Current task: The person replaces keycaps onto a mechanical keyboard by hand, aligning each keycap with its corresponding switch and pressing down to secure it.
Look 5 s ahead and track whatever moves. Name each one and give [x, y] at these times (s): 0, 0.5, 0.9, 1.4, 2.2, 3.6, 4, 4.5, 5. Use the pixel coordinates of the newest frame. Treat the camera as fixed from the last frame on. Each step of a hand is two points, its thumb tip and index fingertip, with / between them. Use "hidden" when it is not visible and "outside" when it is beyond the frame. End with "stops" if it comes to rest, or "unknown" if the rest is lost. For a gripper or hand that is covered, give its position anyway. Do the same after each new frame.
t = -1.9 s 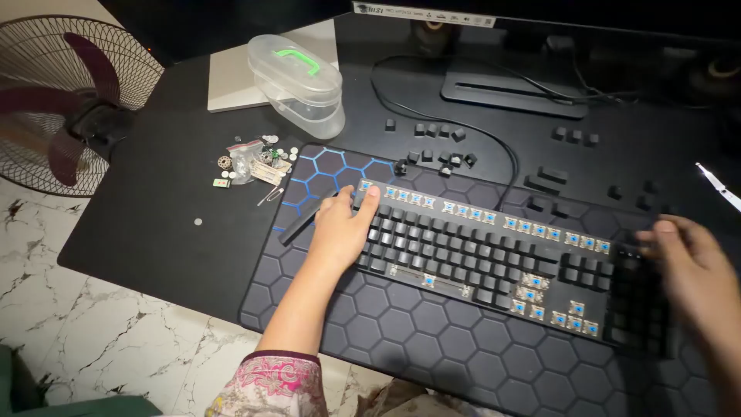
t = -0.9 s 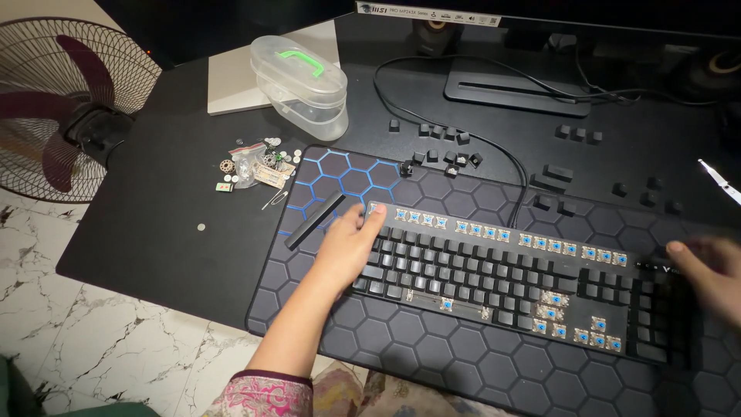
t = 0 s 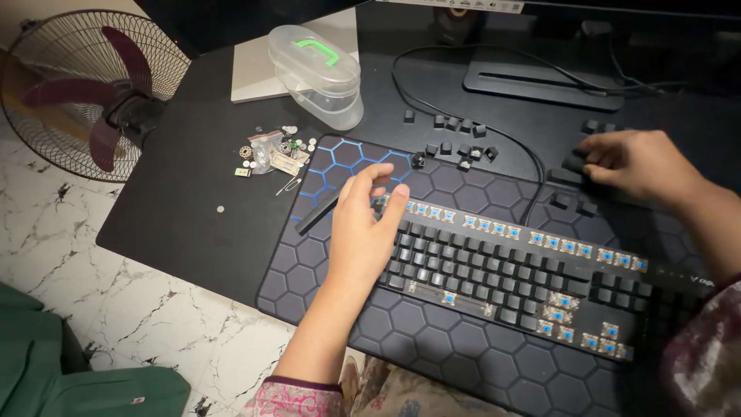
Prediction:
wide black Enter keycap: [575, 163] [571, 228] [580, 277] [614, 291] [623, 288] [576, 287] [576, 287] [586, 297] [586, 297]
long black Shift keycap: [565, 178] [565, 178] [565, 178] [565, 178] [565, 178] [565, 178] [565, 178] [565, 178] [601, 171]
left hand: [405, 189]/[388, 169] [525, 238]/[532, 188] [563, 293]/[575, 263] [604, 303]/[612, 277] [599, 289]/[603, 264] [568, 338]/[575, 296] [566, 338]/[573, 293] [568, 333]/[586, 292] [534, 291]/[545, 257]
right hand: [589, 173]/[584, 147] [594, 246]/[625, 196] [612, 299]/[633, 269] [646, 318]/[696, 281] [651, 316]/[681, 286] [593, 310]/[590, 296] [589, 320]/[583, 298] [615, 180]/[618, 155] [612, 184]/[618, 167]

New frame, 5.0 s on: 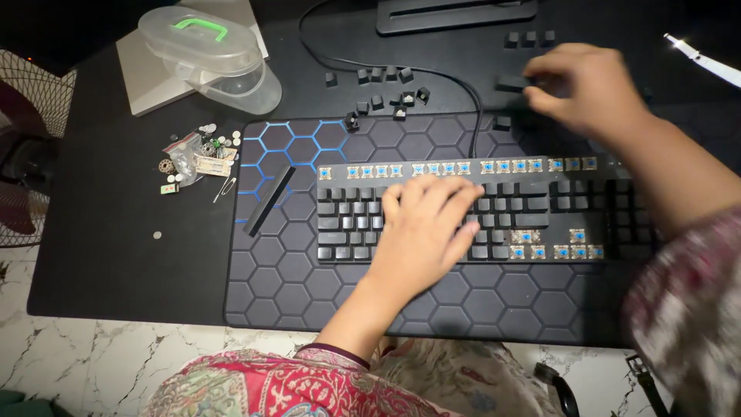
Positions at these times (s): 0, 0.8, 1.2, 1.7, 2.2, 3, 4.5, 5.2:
long black Shift keycap: [515, 85] [527, 235] [524, 235] [530, 236] [532, 237] [526, 235] [527, 225] [527, 225]
left hand: [476, 230]/[477, 192] [505, 288]/[510, 241] [501, 288]/[508, 240] [514, 293]/[520, 240] [526, 300]/[523, 237] [490, 291]/[493, 242] [489, 302]/[482, 244] [456, 298]/[447, 244]
right hand: [529, 94]/[531, 75] [549, 249]/[542, 226] [547, 246]/[544, 230] [545, 244]/[554, 239] [544, 247]/[557, 245] [544, 252]/[534, 228] [548, 254]/[556, 220] [516, 269]/[524, 239]

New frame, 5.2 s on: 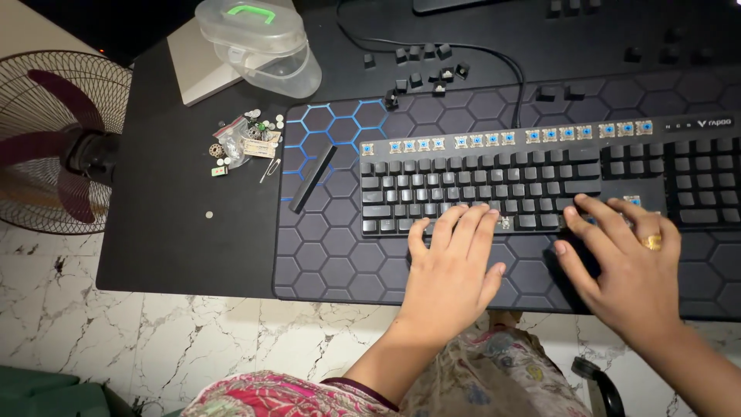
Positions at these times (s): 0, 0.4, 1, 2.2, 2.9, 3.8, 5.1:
small black arrow keycap: [633, 54] [633, 54] [633, 54] [636, 232] [633, 232] [630, 224] [624, 221]
left hand: [501, 268]/[490, 213] [506, 263]/[501, 204] [560, 178]/[562, 109] [626, 244]/[635, 226] [608, 271]/[626, 232] [597, 280]/[620, 236] [593, 280]/[612, 231]
right hand: [561, 242]/[570, 211] [548, 245]/[560, 203] [712, 67]/[726, 41] [637, 244]/[631, 222] [637, 240]/[632, 220] [641, 236]/[631, 218] [627, 238]/[624, 221]

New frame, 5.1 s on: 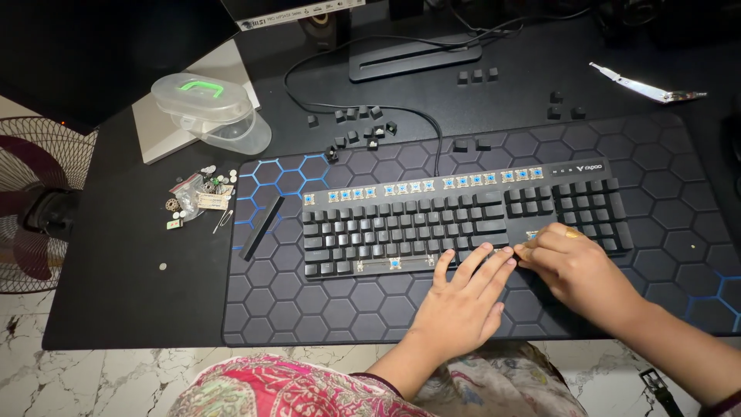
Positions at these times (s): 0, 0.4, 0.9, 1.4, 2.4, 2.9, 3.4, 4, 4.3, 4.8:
small black arrow keycap: [553, 112] [553, 112] [553, 112] [553, 112] [566, 128] [578, 224] [537, 258] stops
left hand: [499, 307]/[507, 262] [498, 307]/[505, 262] [498, 309]/[505, 264] [499, 310]/[507, 264] [509, 301]/[514, 259] [496, 281]/[495, 240] [490, 290]/[497, 261] [480, 299]/[489, 271] [492, 297]/[500, 269] [513, 308]/[529, 269]
right hand: [525, 268]/[520, 254] [537, 259]/[530, 239] [528, 268]/[519, 251] [533, 267]/[519, 254] [565, 136]/[568, 119] [579, 240]/[573, 214] [541, 269]/[538, 245] [543, 270]/[543, 239] [538, 273]/[537, 255] [543, 278]/[537, 259]

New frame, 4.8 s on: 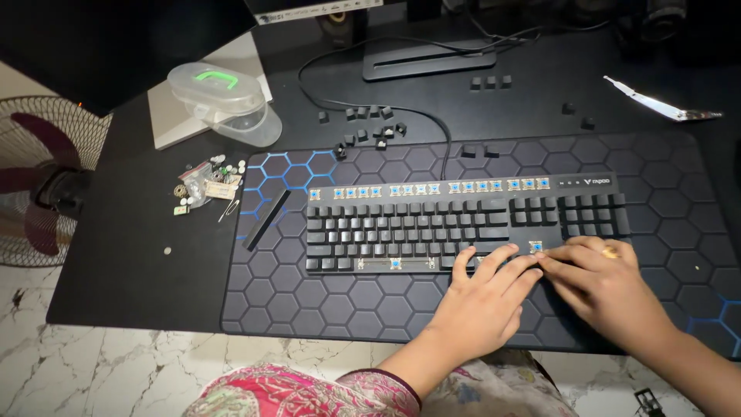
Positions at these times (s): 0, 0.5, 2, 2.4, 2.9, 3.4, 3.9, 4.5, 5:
small black arrow keycap: [540, 262] hidden hidden hidden [542, 284] stops
small black arrow keycap: [587, 123] [596, 127] [564, 290] [557, 287] stops
small black arrow keycap: [568, 109] [568, 109] [568, 109] [568, 109] [568, 109] [568, 109] [557, 137] [535, 263] [526, 260]
left hand: [515, 311]/[534, 273] [520, 315]/[551, 274] [513, 319]/[541, 275] [512, 320]/[539, 274] [486, 307]/[495, 259] [502, 304]/[510, 258] [524, 289]/[526, 242] [517, 303]/[521, 264] [517, 310]/[520, 263]
right hand: [548, 284]/[543, 264] [595, 134]/[599, 121] [556, 282]/[546, 259] [550, 278]/[547, 260] [604, 252]/[613, 232] [622, 125]/[628, 101] [553, 145]/[554, 127] [535, 270]/[525, 251] [527, 261]/[526, 248]

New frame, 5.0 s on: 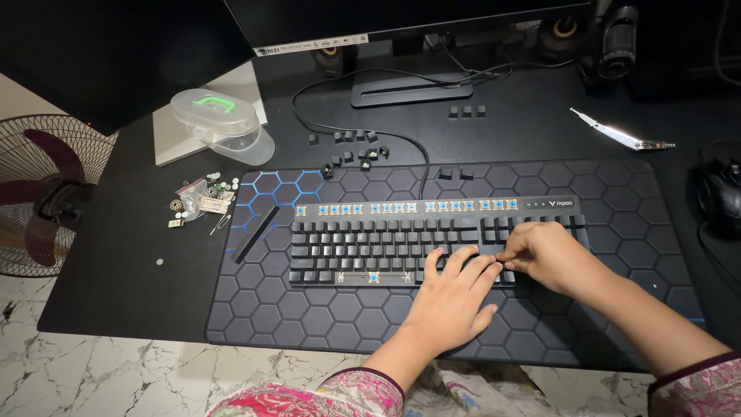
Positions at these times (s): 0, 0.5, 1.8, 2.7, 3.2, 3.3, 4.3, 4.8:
black modifier keycap: [467, 174] [467, 174] [467, 174] [467, 174] [460, 184] [459, 181] [461, 219] [457, 228]
left hand: [493, 310]/[495, 265] [489, 312]/[498, 267] [484, 313]/[495, 270] [471, 308]/[473, 260] [451, 276]/[436, 237] [445, 273]/[431, 234] [345, 274]/[348, 234] [344, 271]/[346, 233]
right hand: [503, 266]/[502, 255] [509, 262]/[510, 253] [508, 265]/[503, 253] [505, 263]/[509, 255] [473, 189]/[469, 168] [474, 188]/[471, 168] [516, 245]/[522, 227] [520, 249]/[522, 229]

